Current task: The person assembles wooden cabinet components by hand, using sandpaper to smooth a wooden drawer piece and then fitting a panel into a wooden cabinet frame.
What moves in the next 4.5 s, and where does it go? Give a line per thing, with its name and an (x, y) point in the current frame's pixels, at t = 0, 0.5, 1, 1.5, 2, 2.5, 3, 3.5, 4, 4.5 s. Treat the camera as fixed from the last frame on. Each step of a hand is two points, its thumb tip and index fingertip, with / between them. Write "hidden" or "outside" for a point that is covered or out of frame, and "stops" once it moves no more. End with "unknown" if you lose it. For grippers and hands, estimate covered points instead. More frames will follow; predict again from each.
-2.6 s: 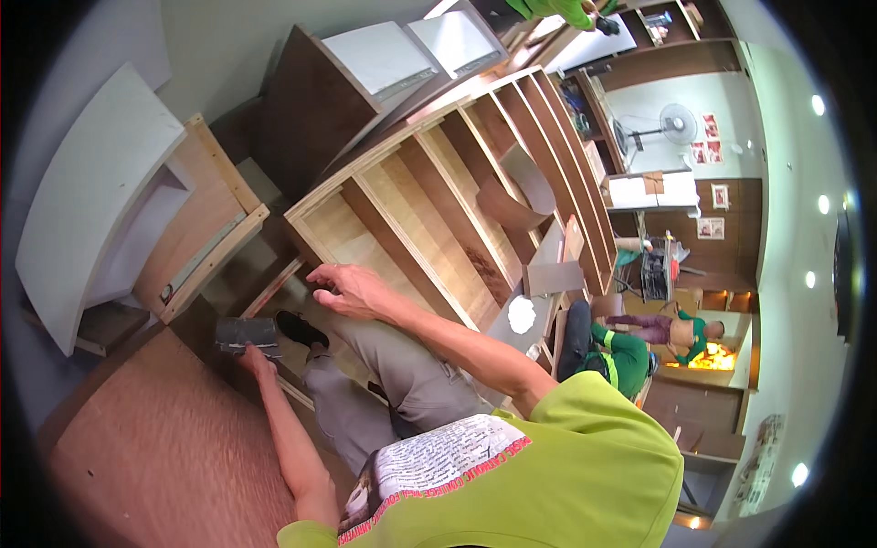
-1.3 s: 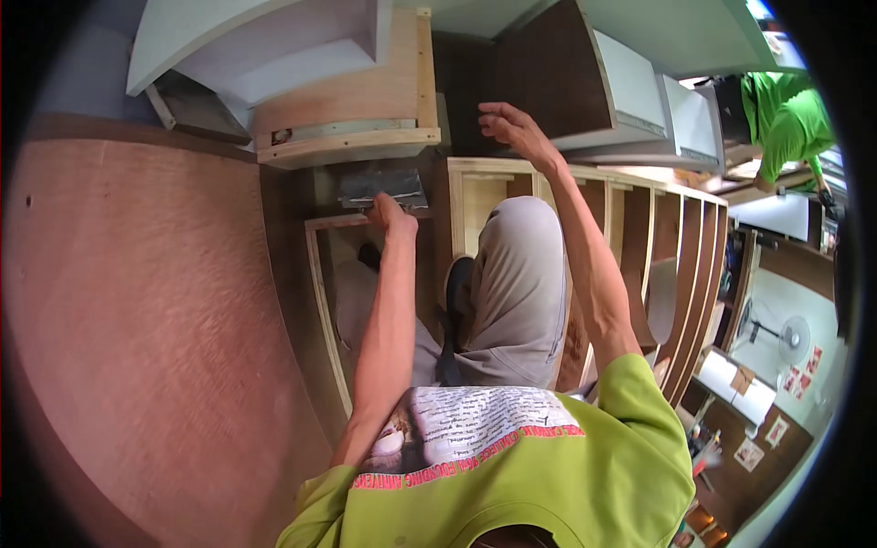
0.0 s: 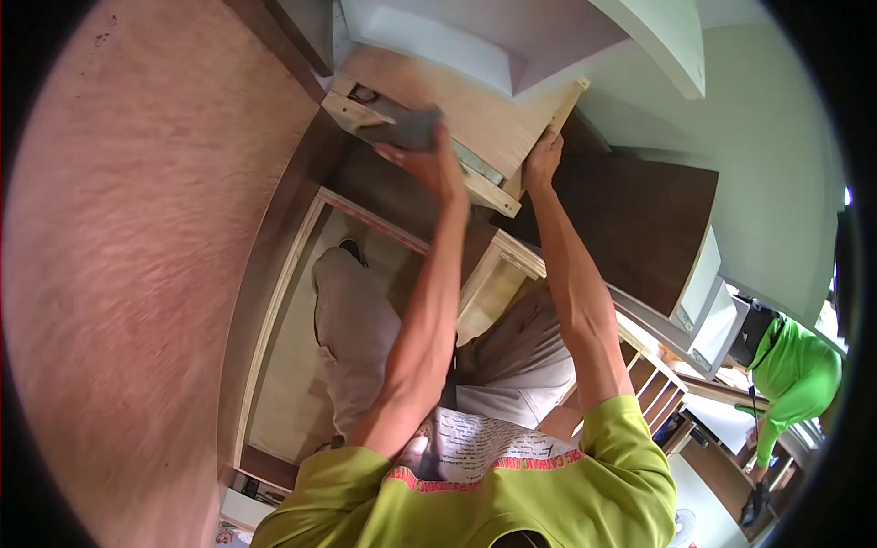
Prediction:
folded gray sandpaper sheet: (408, 129) (425, 143) (413, 130) (404, 111) (418, 131) (382, 109) (418, 150) (436, 166) (420, 169) (396, 154)
left hand: (455, 135)/(390, 154) (456, 136)/(384, 148) (444, 122)/(363, 138) (432, 102)/(360, 131) (439, 113)/(368, 137) (420, 101)/(355, 131) (417, 137)/(387, 147) (412, 154)/(405, 148) (387, 158)/(408, 146) (368, 151)/(382, 131)

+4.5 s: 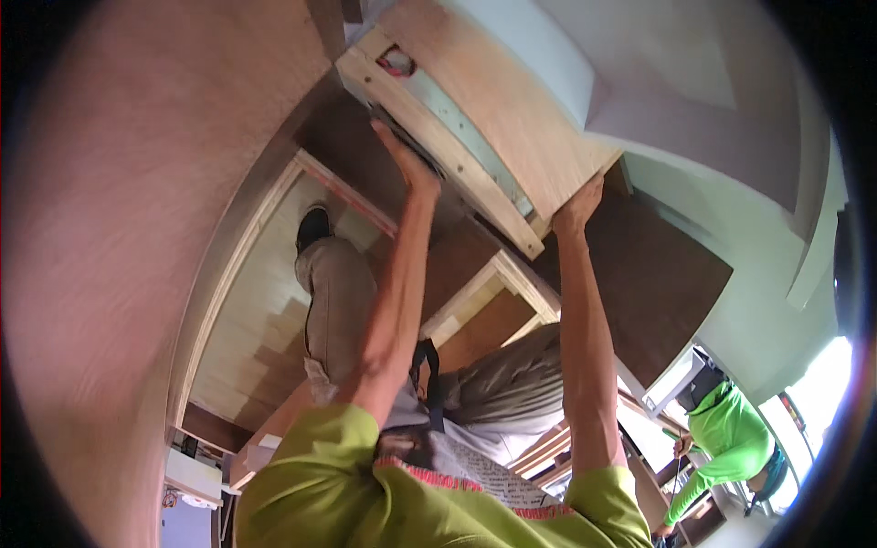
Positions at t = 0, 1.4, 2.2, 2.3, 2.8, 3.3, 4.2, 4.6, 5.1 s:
folded gray sandpaper sheet: (407, 140) (429, 164) (451, 191) (468, 202) (504, 193) (437, 126) (426, 115) (447, 149) (420, 123)
left hand: (375, 131)/(394, 104) (414, 155)/(438, 136) (436, 180)/(460, 155) (444, 188)/(464, 162) (537, 197)/(437, 178) (463, 119)/(367, 104) (451, 117)/(359, 92) (462, 141)/(376, 108) (462, 135)/(363, 99)

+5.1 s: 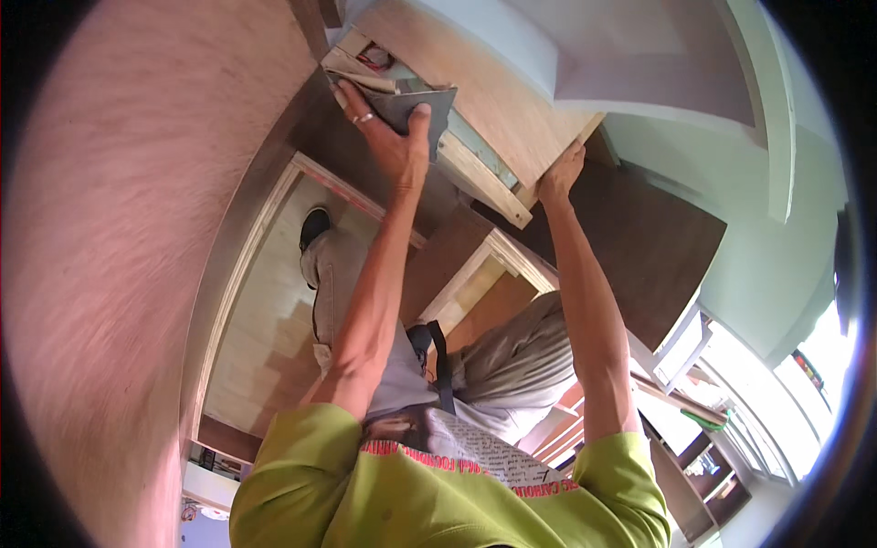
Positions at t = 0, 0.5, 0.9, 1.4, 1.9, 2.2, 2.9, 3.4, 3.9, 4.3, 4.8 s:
folded gray sandpaper sheet: (404, 110) (466, 191) (424, 220) (438, 245) (427, 255) (428, 263) (421, 258) (408, 274) (380, 270) (396, 281) (390, 292)
left hand: (443, 116)/(352, 93) (471, 189)/(418, 152) (382, 220)/(388, 184) (382, 227)/(412, 203) (403, 251)/(404, 215) (383, 261)/(388, 219) (360, 230)/(342, 197) (383, 265)/(366, 229) (343, 230)/(383, 239) (370, 272)/(366, 238) (382, 267)/(383, 243)
right hand: (578, 137)/(565, 139) (581, 136)/(566, 135) (575, 184)/(569, 179) (468, 261)/(463, 248) (461, 283)/(491, 249) (483, 274)/(478, 258) (485, 285)/(469, 263) (449, 288)/(450, 269) (406, 297)/(393, 280) (421, 314)/(439, 269) (421, 285)/(426, 259)

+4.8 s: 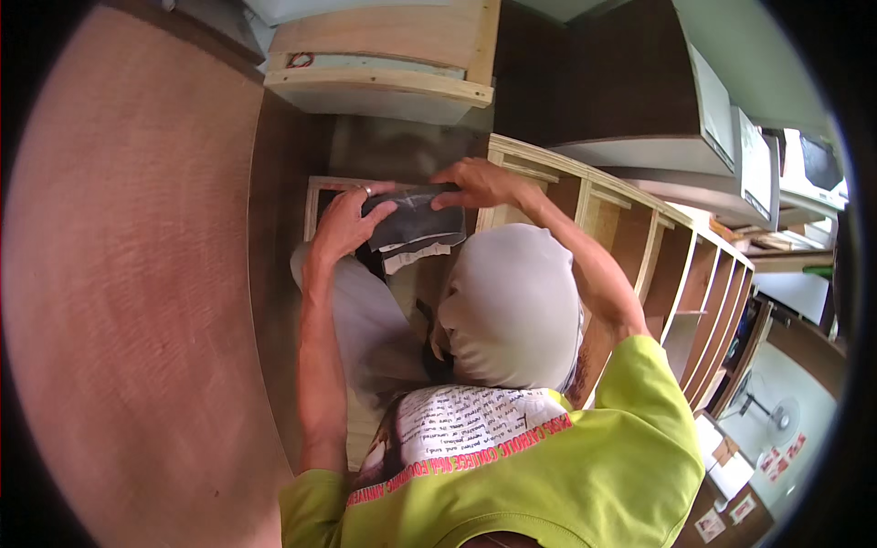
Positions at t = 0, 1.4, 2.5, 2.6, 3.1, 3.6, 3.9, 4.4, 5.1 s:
folded gray sandpaper sheet: (415, 225) (432, 159) (592, 389) (593, 382) (497, 311) (455, 195) (422, 187) (434, 187) (428, 80)
left hand: (392, 203)/(386, 185) (374, 133)/(374, 132) (607, 344)/(595, 345) (609, 345)/(600, 346) (493, 262)/(477, 272) (439, 161)/(427, 173) (416, 145)/(395, 152) (427, 154)/(409, 160) (497, 98)/(492, 102)
right hand: (437, 203)/(436, 184) (492, 90)/(490, 84) (638, 405)/(613, 360) (612, 401)/(585, 356) (585, 312)/(538, 247) (512, 214)/(471, 196) (534, 245)/(479, 191) (464, 189)/(452, 188) (445, 88)/(416, 88)

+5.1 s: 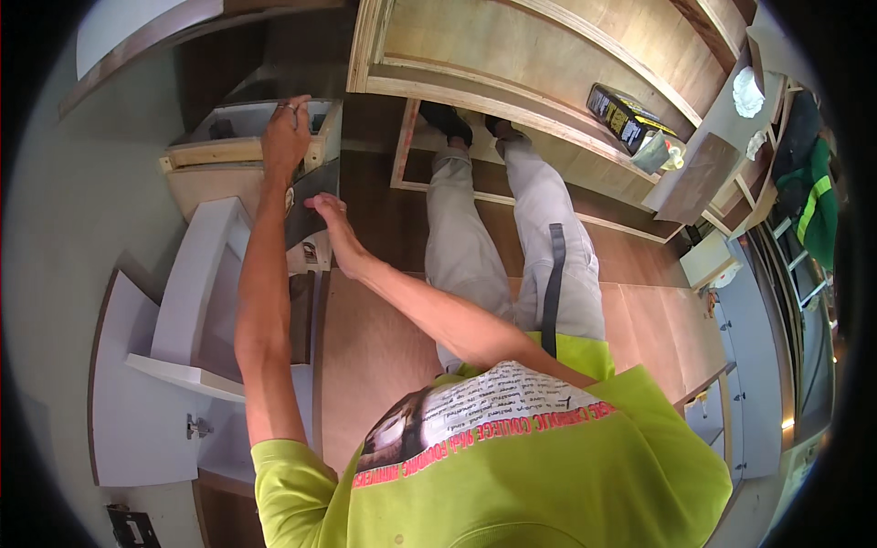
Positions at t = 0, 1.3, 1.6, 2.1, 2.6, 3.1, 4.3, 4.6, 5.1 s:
folded gray sandpaper sheet: (312, 201) (323, 161) (323, 175) (322, 165) (317, 174) (316, 183) (317, 215) (325, 204) (328, 176)
right hand: (319, 204)/(318, 191) (317, 186)/(332, 158) (318, 185)/(333, 154) (316, 178)/(333, 147) (315, 170)/(331, 152) (315, 173)/(335, 157) (322, 183)/(331, 176) (333, 170)/(333, 170) (339, 146)/(335, 148)

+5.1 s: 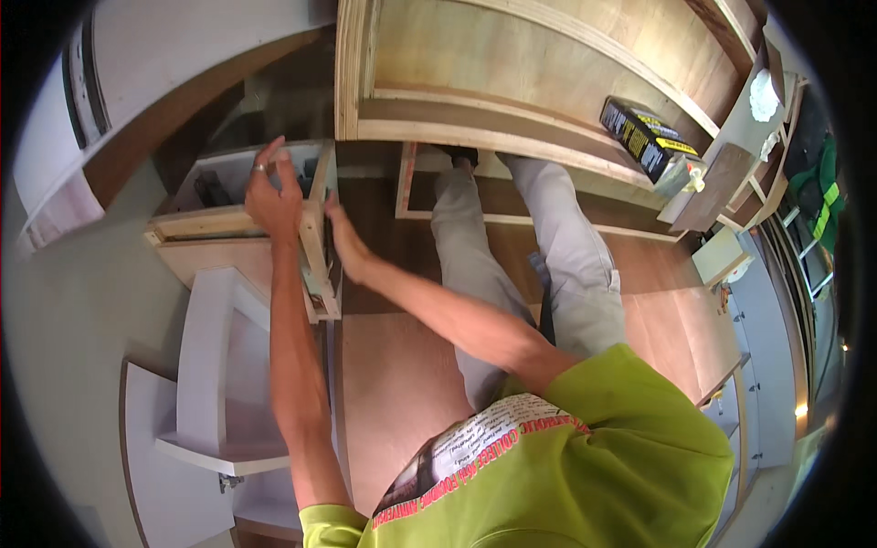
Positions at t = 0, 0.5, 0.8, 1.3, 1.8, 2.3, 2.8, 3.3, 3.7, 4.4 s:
folded gray sandpaper sheet: (327, 227) (329, 207) (328, 217) (333, 225) (335, 205) (334, 219) (333, 249) (337, 245) (333, 260) (331, 236)
left hand: (282, 151)/(281, 140) (277, 164)/(277, 150) (276, 163)/(275, 149) (275, 163)/(276, 150) (275, 163)/(275, 152) (272, 170)/(271, 159) (272, 170)/(271, 159) (273, 170)/(272, 159) (275, 169)/(274, 158) (282, 159)/(281, 148)
right hand: (336, 196)/(331, 192) (339, 171)/(331, 171) (342, 171)/(331, 175) (340, 185)/(336, 187) (342, 186)/(337, 192) (343, 192)/(339, 195) (340, 211)/(336, 215) (340, 211)/(338, 216) (339, 232)/(336, 230) (316, 267)/(330, 230)

